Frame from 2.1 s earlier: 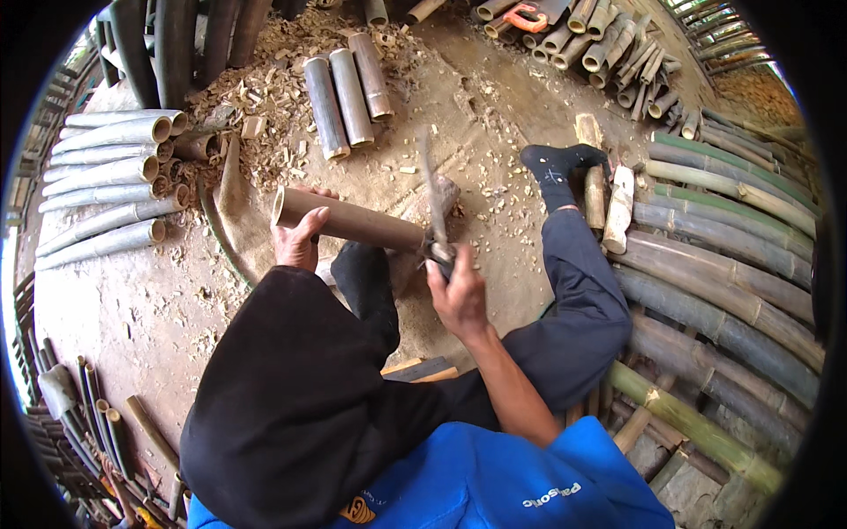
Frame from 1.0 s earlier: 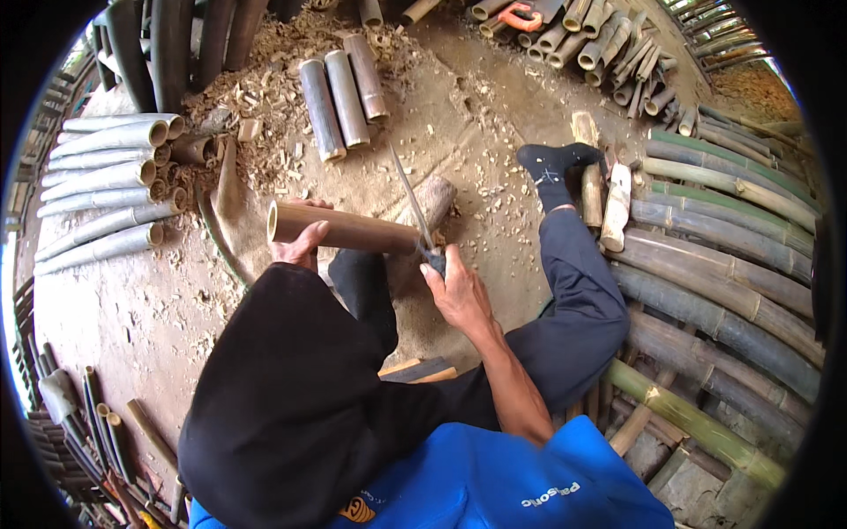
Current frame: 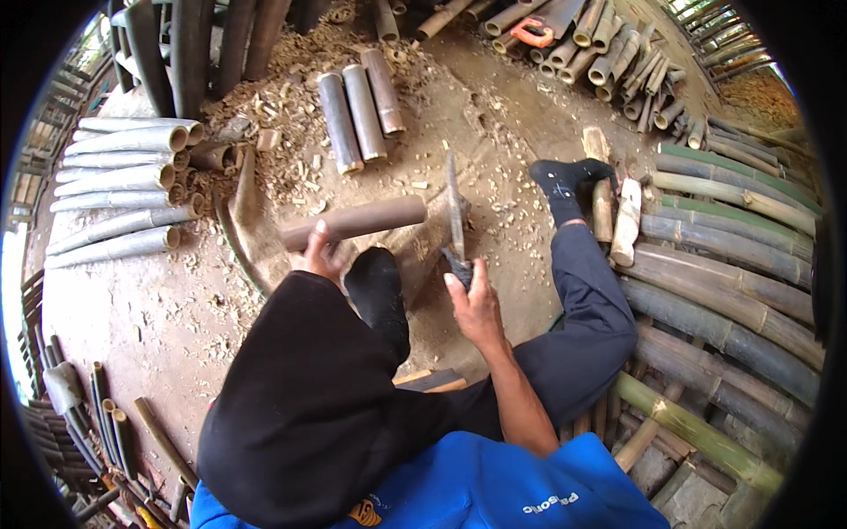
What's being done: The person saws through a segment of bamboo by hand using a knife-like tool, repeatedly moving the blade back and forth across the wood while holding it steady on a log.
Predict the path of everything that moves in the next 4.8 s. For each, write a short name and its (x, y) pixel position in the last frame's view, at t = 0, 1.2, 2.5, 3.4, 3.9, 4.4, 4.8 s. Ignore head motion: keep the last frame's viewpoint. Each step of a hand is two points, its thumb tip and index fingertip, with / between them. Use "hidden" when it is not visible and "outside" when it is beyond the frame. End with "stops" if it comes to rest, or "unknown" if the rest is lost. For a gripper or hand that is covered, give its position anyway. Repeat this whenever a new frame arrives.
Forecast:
brown bamboo segment: (355, 222) (342, 149) (366, 226) (372, 230) (372, 229) (366, 226) (375, 225)
long knife with black handle: (455, 222) (492, 223) (450, 217) (451, 232) (445, 232) (444, 226) (450, 225)
left hand: (315, 239)/(314, 238) (345, 162)/(336, 135) (349, 201)/(331, 203) (356, 214)/(343, 207) (350, 211)/(332, 206) (342, 212)/(326, 207) (349, 210)/(336, 203)
right hand: (439, 279)/(454, 270) (477, 267)/(488, 266) (442, 273)/(460, 266) stops

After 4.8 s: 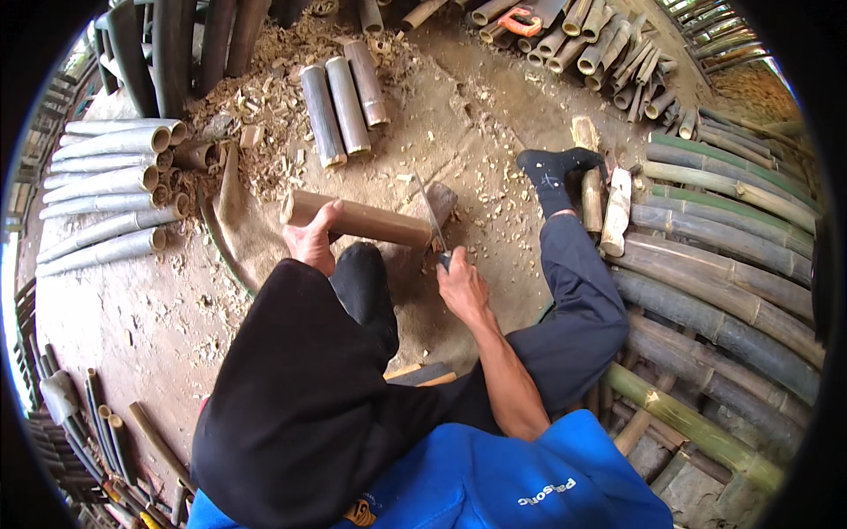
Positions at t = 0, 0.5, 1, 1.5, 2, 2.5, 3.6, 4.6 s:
brown bamboo segment: (357, 221) (350, 218) (351, 221) (351, 223) (345, 228) (348, 227) (355, 221) (342, 230)
long knife with black handle: (433, 218) (417, 211) (417, 205) (423, 200) (417, 195) (444, 179) (436, 217) (414, 196)
left hand: (331, 208)/(318, 201) (329, 209)/(319, 199) (343, 196)/(320, 194) (333, 201)/(313, 200) (317, 213)/(310, 203) (318, 209)/(313, 203) (331, 207)/(321, 204) (317, 217)/(304, 204)
right hand: (433, 267)/(449, 263) (424, 263)/(445, 258) (428, 267)/(446, 261) (427, 257)/(447, 253) (422, 264)/(442, 253) (433, 258)/(450, 242) (435, 262)/(454, 257) (424, 265)/(446, 258)

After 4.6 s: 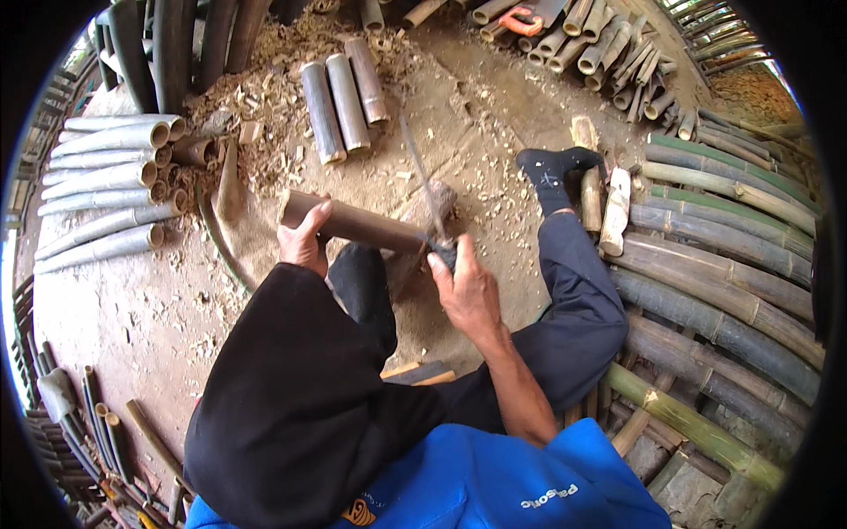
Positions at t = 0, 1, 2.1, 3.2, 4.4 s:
brown bamboo segment: (353, 224) (356, 231) (356, 244) (307, 126) (293, 78)
long knife with black handle: (427, 192) (450, 177) (423, 231) (441, 238) (434, 237)
blue-gray bamboo segment: (323, 112) (323, 112) (323, 112) (323, 112) (320, 65)
pale gray bamboo segment: (348, 102) (348, 102) (348, 102) (348, 102) (349, 62)
left hand: (329, 209)/(315, 195) (324, 214)/(313, 206) (333, 255)/(320, 216) (379, 161)/(396, 136) (350, 104)/(299, 77)
right hand: (435, 262)/(457, 255) (438, 257)/(459, 249) (439, 284)/(455, 279) (435, 282)/(453, 274) (427, 283)/(452, 272)

